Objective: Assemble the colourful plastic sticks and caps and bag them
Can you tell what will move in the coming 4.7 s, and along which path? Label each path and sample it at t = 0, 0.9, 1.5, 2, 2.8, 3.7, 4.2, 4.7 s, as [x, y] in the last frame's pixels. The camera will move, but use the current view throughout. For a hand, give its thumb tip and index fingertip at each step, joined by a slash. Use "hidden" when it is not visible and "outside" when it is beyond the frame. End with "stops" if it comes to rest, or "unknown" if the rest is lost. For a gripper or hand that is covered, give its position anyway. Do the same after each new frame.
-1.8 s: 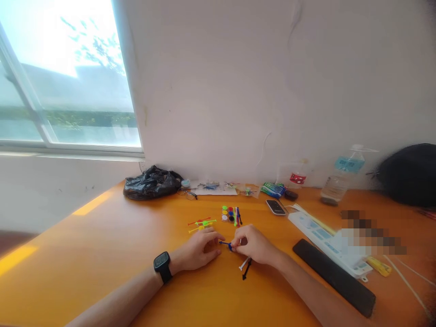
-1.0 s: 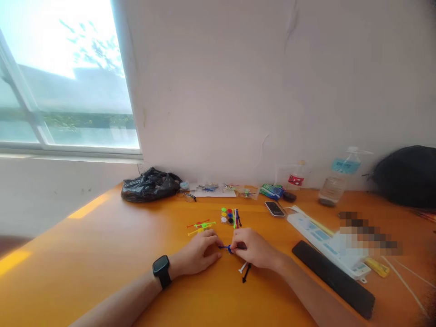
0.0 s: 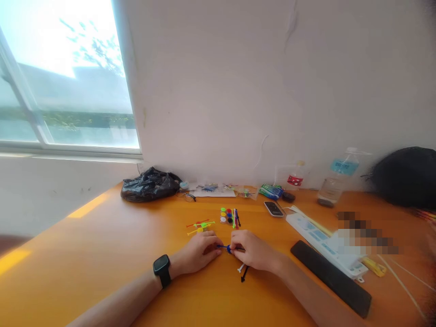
blue plastic stick: [229, 247] [227, 246] [227, 239] [220, 242] stops
blue plastic cap: [229, 249] [217, 245] [215, 236] [217, 242] stops
left hand: [220, 251]/[222, 252] [221, 250]/[223, 250] [225, 248]/[225, 236] [225, 248]/[227, 242] [223, 245]/[227, 242] [216, 249]/[223, 246] stops
right hand: [235, 250]/[237, 256] [233, 247]/[229, 252] [229, 240]/[226, 243] [222, 243]/[219, 244] [223, 243]/[224, 246] [224, 247]/[226, 252] [224, 245]/[224, 249] [225, 244]/[220, 248]

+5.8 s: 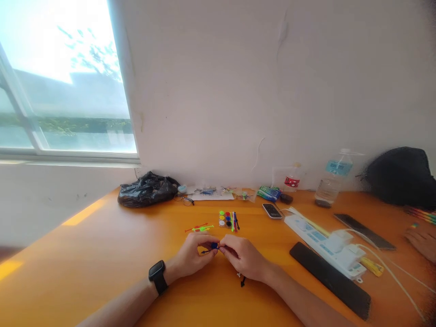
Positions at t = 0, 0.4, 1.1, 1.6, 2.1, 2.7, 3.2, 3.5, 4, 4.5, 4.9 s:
blue plastic stick: [216, 249] [216, 247] [214, 252] [214, 253] [216, 249] [206, 242] [203, 241] [202, 238] stops
blue plastic cap: [214, 245] [214, 245] [213, 249] [212, 251] [214, 249] [205, 242] hidden hidden hidden hidden hidden
white plastic cap: hidden hidden hidden hidden [240, 240] hidden hidden hidden [224, 254] [221, 258] [219, 258]
black plastic stick: [243, 281] [243, 281] [243, 281] [243, 281] [243, 281] [243, 281] [243, 281] [243, 281] [243, 281] [243, 281] [240, 272]
left hand: [214, 252]/[221, 250] [214, 250]/[222, 249] [213, 254]/[219, 253] [212, 255]/[219, 254] [216, 253]/[220, 248] [212, 242]/[211, 243] [209, 239]/[213, 239] [208, 236]/[212, 236] [222, 262]/[227, 259] [221, 259]/[220, 262] [219, 261]/[220, 260]
right hand: [222, 249]/[220, 254] [222, 249]/[220, 255] [220, 252]/[224, 258] [220, 252]/[223, 258] [236, 239]/[234, 235] [230, 244]/[231, 246] [229, 243]/[227, 246] [227, 244]/[226, 246] [229, 253]/[229, 247] [246, 248]/[244, 249] [244, 278]/[242, 273]

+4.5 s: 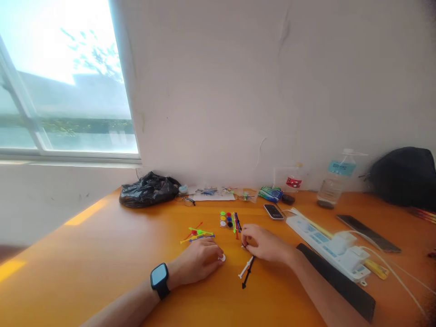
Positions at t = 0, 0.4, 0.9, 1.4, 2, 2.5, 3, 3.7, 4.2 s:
white plastic stick: [246, 267] [243, 272] [240, 267] [234, 270] [230, 267] [227, 249] [225, 243] [218, 249] [221, 251]
white plastic cap: [222, 258] [220, 258] [216, 259] [216, 257] [216, 256] [216, 254] [215, 250] stops
black plastic stick: [249, 270] [241, 274] [240, 269] [233, 271] [230, 270] stops
left hand: [222, 260]/[221, 262] [220, 261]/[220, 261] [215, 264]/[217, 259] [218, 261]/[218, 261] [216, 258]/[217, 260] [217, 259]/[217, 258] [219, 254]/[216, 255] [222, 249]/[221, 249] [217, 252]/[223, 250]
right hand: [247, 249]/[245, 249] [245, 278]/[243, 274] [246, 278]/[240, 268] [239, 272]/[236, 271] [235, 266]/[230, 268] [231, 247]/[225, 250] [228, 239]/[228, 244] [221, 247]/[224, 253] [220, 250]/[223, 254]

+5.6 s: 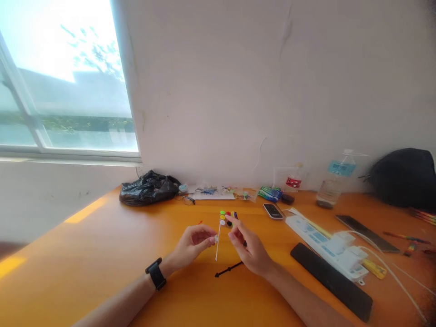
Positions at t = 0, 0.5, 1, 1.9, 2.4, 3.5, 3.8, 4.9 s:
white plastic stick: [218, 243] [213, 230] [199, 215] [188, 218] hidden [190, 225] stops
white plastic cap: [216, 239] [211, 232] [197, 215] [185, 218] hidden hidden [192, 226] [192, 226]
black plastic stick: [230, 269] [230, 269] [227, 269] [228, 260] [225, 259] [232, 244] [225, 241] [224, 250]
left hand: [218, 240]/[218, 239] [211, 231]/[210, 231] [197, 214]/[197, 216] [187, 217]/[188, 218] [194, 216]/[194, 220] [215, 246]/[217, 234] [218, 250]/[224, 240] [215, 256]/[225, 258]
right hand: [231, 235]/[226, 219] [226, 240]/[238, 257] [225, 269]/[224, 263] [231, 263]/[228, 262] [228, 260]/[229, 260] [229, 251]/[231, 251] [226, 242]/[223, 240] [224, 251]/[228, 251]

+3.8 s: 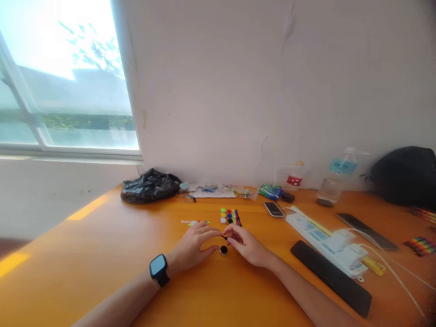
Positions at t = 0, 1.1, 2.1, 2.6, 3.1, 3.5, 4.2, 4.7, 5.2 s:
blue plastic stick: [202, 234] [202, 234] [202, 234] hidden hidden hidden [208, 241] [210, 245] [208, 246]
blue plastic cap: hidden hidden hidden hidden [202, 239] hidden hidden hidden [209, 246]
white plastic stick: [192, 223] [192, 223] [192, 223] hidden hidden hidden [216, 236] [217, 236] hidden
black plastic stick: [226, 238] [226, 247] [226, 251] [207, 236] hidden hidden [204, 242] [205, 246] hidden
black plastic cap: [223, 250] [224, 250] [223, 250] [205, 234] hidden hidden hidden hidden hidden
green stick with cap: [200, 228] [200, 228] [200, 228] hidden hidden hidden [212, 239] [214, 243] [216, 241]
left hand: [219, 247]/[225, 238] [217, 253]/[227, 255] [221, 253]/[226, 250] [204, 232]/[207, 236] [214, 244]/[211, 231] [217, 249]/[214, 248] [215, 246]/[217, 237] [218, 250]/[221, 241] [221, 251]/[222, 242]
right hand: [227, 239]/[224, 237] [226, 248]/[229, 248] [229, 226]/[229, 241] [229, 227]/[228, 242] [224, 238]/[228, 247] [224, 238]/[225, 244] [223, 242]/[222, 238] [224, 247]/[219, 243] [226, 224]/[225, 223]

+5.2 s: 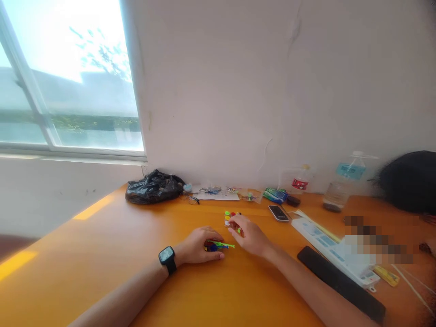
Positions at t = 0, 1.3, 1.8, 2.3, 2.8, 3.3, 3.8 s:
clear plastic bag: hidden [223, 189] [222, 187] [217, 177] [222, 189] [224, 177] [219, 175]
left hand: [225, 254]/[226, 245] [240, 251]/[247, 227] unknown
right hand: [230, 227]/[229, 226] [220, 191]/[218, 187] [219, 190]/[218, 185] unknown

